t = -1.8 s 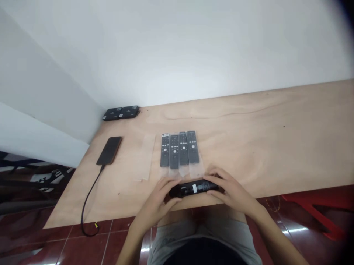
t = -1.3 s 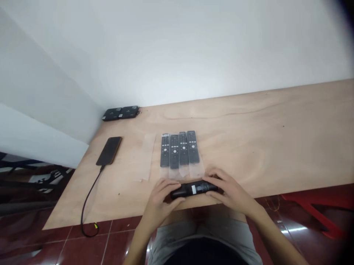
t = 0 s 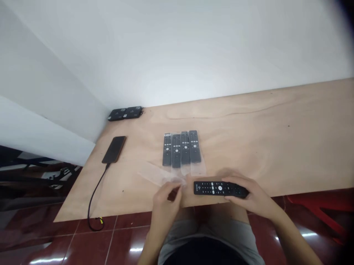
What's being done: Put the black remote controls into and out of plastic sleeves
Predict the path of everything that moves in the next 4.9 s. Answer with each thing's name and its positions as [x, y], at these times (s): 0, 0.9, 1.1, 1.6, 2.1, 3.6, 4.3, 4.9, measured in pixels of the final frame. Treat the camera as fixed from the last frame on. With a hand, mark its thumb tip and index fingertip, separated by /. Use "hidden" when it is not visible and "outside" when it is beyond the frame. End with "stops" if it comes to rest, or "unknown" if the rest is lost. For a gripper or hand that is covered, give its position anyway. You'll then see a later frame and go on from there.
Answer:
black remote control: [220, 189] [209, 187] [207, 185] [201, 184] [199, 186] [214, 189] [218, 150] [201, 146]
clear plastic sleeve: [161, 176] [166, 177] [165, 178] [162, 183] [160, 188] [218, 189] [219, 154] [202, 150]
left hand: [181, 189]/[182, 188] [181, 193]/[193, 187] [182, 191]/[193, 187] [187, 194]/[190, 187] [182, 195]/[187, 178] [207, 197]/[212, 183] [171, 174]/[174, 163] [171, 176]/[178, 166]
right hand: [225, 196]/[220, 182] [217, 191]/[211, 180] [214, 191]/[208, 179] [211, 188]/[205, 178] [208, 190]/[201, 179] [233, 187]/[228, 172] [223, 155]/[221, 155] [206, 171]/[198, 167]

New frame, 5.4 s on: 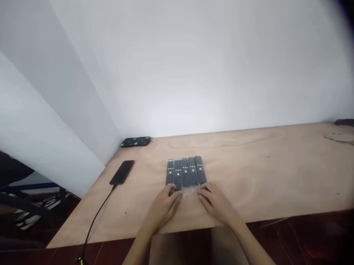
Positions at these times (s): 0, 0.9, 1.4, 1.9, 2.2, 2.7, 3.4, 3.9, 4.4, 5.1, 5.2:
black remote control: [170, 174] [170, 174] [170, 174] [170, 174] [170, 174] [170, 174] [171, 174] [171, 194] [176, 208] [179, 214] [180, 213]
clear plastic sleeve with label: [170, 178] [170, 178] [170, 178] [170, 178] [170, 178] [170, 178] [171, 178] [176, 200] [183, 207] [186, 210] [187, 210]
left hand: [175, 199]/[183, 192] [182, 207]/[184, 194] [182, 208]/[183, 195] [182, 209]/[183, 196] [182, 208]/[183, 196] [183, 207]/[184, 196] [166, 191]/[173, 183] [177, 213]/[183, 204] [176, 212]/[182, 202] [174, 216]/[181, 201] [175, 216]/[181, 201]
right hand: [203, 197]/[197, 196] [198, 204]/[198, 199] [197, 203]/[197, 200] [197, 203]/[198, 200] [198, 203]/[198, 200] [198, 204]/[198, 201] [198, 204]/[199, 201] [201, 200]/[198, 196] [209, 210]/[208, 211] [207, 204]/[204, 212] [208, 202]/[203, 211]

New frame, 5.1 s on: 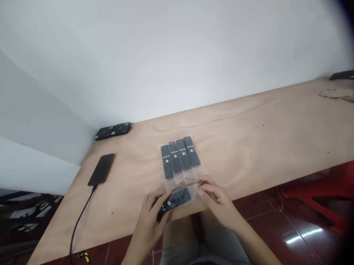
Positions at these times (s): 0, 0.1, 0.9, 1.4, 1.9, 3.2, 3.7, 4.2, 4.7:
black remote control: [171, 203] [172, 203] [177, 201] [209, 187] [172, 201] [158, 169] stops
black remote control: [167, 161] [167, 161] [167, 161] [167, 161] [167, 161] [167, 161] [167, 164] [189, 194] [185, 197]
clear plastic sleeve with label: [178, 199] [179, 199] [178, 200] [144, 195] [135, 180] [138, 175] stops
clear plastic sleeve: [168, 166] [168, 166] [168, 166] [168, 166] [168, 166] [168, 166] [167, 168] [193, 195] [191, 193]
left hand: [165, 207]/[171, 192] [166, 207]/[171, 192] [168, 207]/[173, 192] [130, 203]/[137, 187] [132, 194]/[142, 186] [143, 169]/[142, 158] [158, 180]/[159, 170] [179, 200]/[181, 183] [179, 206]/[184, 189]
right hand: [199, 191]/[196, 199] [200, 189]/[195, 199] [195, 193]/[196, 194] [225, 183]/[221, 176] [188, 204]/[183, 198] [158, 188]/[152, 181] [167, 185]/[163, 177] [204, 206]/[200, 208] [217, 186]/[212, 185]

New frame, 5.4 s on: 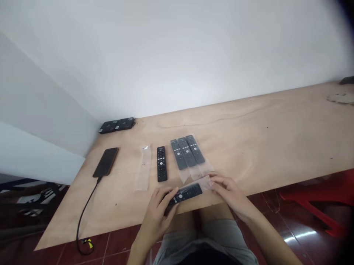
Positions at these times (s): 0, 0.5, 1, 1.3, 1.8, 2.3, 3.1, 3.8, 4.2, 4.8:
black remote control: [182, 196] [186, 198] [204, 192] [194, 191] [177, 175] [172, 165] stops
black remote control: [179, 154] [179, 154] [179, 154] [179, 154] [179, 154] [179, 154] [179, 154] [179, 154] [179, 154] [188, 170]
clear plastic sleeve: [188, 192] [187, 196] [161, 202] [136, 207] [140, 205] [166, 207] [180, 200] [139, 169] [143, 166] [144, 167]
clear plastic sleeve: [181, 160] [181, 160] [181, 160] [181, 160] [181, 160] [181, 160] [181, 160] [181, 160] [181, 160] [190, 175]
left hand: [174, 203]/[179, 189] [175, 206]/[180, 191] [146, 211]/[151, 203] [120, 216]/[123, 210] [124, 215]/[127, 208] [154, 210]/[160, 200] [148, 196]/[148, 186] [135, 161]/[133, 158] [141, 157]/[141, 154] [175, 179]/[176, 170]
right hand: [208, 182]/[205, 188] [204, 190]/[202, 191] [219, 190]/[216, 183] [207, 195]/[208, 193] [184, 184]/[183, 174] [177, 193]/[171, 193] [189, 201]/[194, 203] [181, 187]/[179, 189] [184, 183]/[181, 186] [195, 189]/[191, 184]

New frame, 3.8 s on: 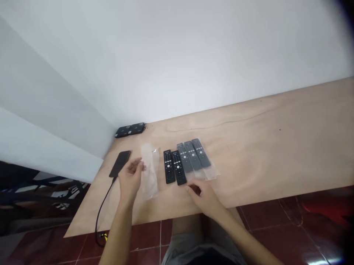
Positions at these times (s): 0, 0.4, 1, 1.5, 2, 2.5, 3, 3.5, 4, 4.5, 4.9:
black remote control: [185, 158] [185, 158] [194, 174] [204, 199] [182, 197] [182, 197] [181, 198] [182, 197] [199, 192] [208, 187] [191, 169]
clear plastic sleeve: [187, 163] [187, 163] [196, 178] [209, 199] [188, 193] [187, 195] [185, 196] [187, 194] [188, 194] [174, 198] [180, 201]
left hand: [144, 164]/[142, 161] [150, 160]/[149, 157] [181, 182]/[183, 173] [209, 211]/[209, 185] [182, 202]/[184, 188] [182, 202]/[184, 189] [182, 202]/[184, 190] [183, 203]/[183, 190] [180, 202]/[182, 189] [164, 206]/[168, 198] [169, 205]/[171, 198]
right hand: [187, 189]/[185, 192] [189, 186]/[187, 189] [200, 192]/[197, 188] [222, 205]/[214, 199] [212, 192]/[208, 189] [200, 190]/[198, 190] [195, 191]/[196, 192] [198, 191]/[199, 192] [216, 187]/[218, 187] [222, 192]/[224, 192] [198, 176]/[197, 177]

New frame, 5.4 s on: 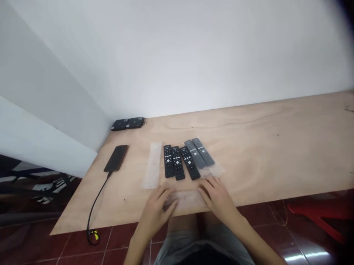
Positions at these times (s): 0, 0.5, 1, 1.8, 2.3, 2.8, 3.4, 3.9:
black remote control: [169, 161] [169, 161] [169, 161] [169, 161] [169, 161] [169, 161] [169, 158] [171, 153]
black remote control: [195, 154] [195, 154] [195, 154] [195, 154] [195, 154] [195, 154] [202, 161] [204, 161]
clear plastic sleeve: [183, 199] [185, 198] [189, 195] [188, 193] [160, 173] [152, 164] stops
clear plastic sleeve: [199, 160] [199, 160] [199, 160] [199, 160] [199, 160] [198, 159] [205, 165] [207, 165]
left hand: [175, 200]/[176, 190] [173, 200]/[174, 191] [172, 198]/[174, 190] [168, 186]/[161, 171] [155, 172]/[150, 165] [151, 156]/[151, 151] [192, 182]/[188, 165] [190, 176]/[186, 159]
right hand: [201, 187]/[197, 186] [204, 196]/[197, 196] [209, 188]/[208, 184] [192, 192]/[192, 197] [196, 179]/[192, 177] [200, 176]/[197, 172] [207, 179]/[203, 171] [207, 178]/[203, 168]

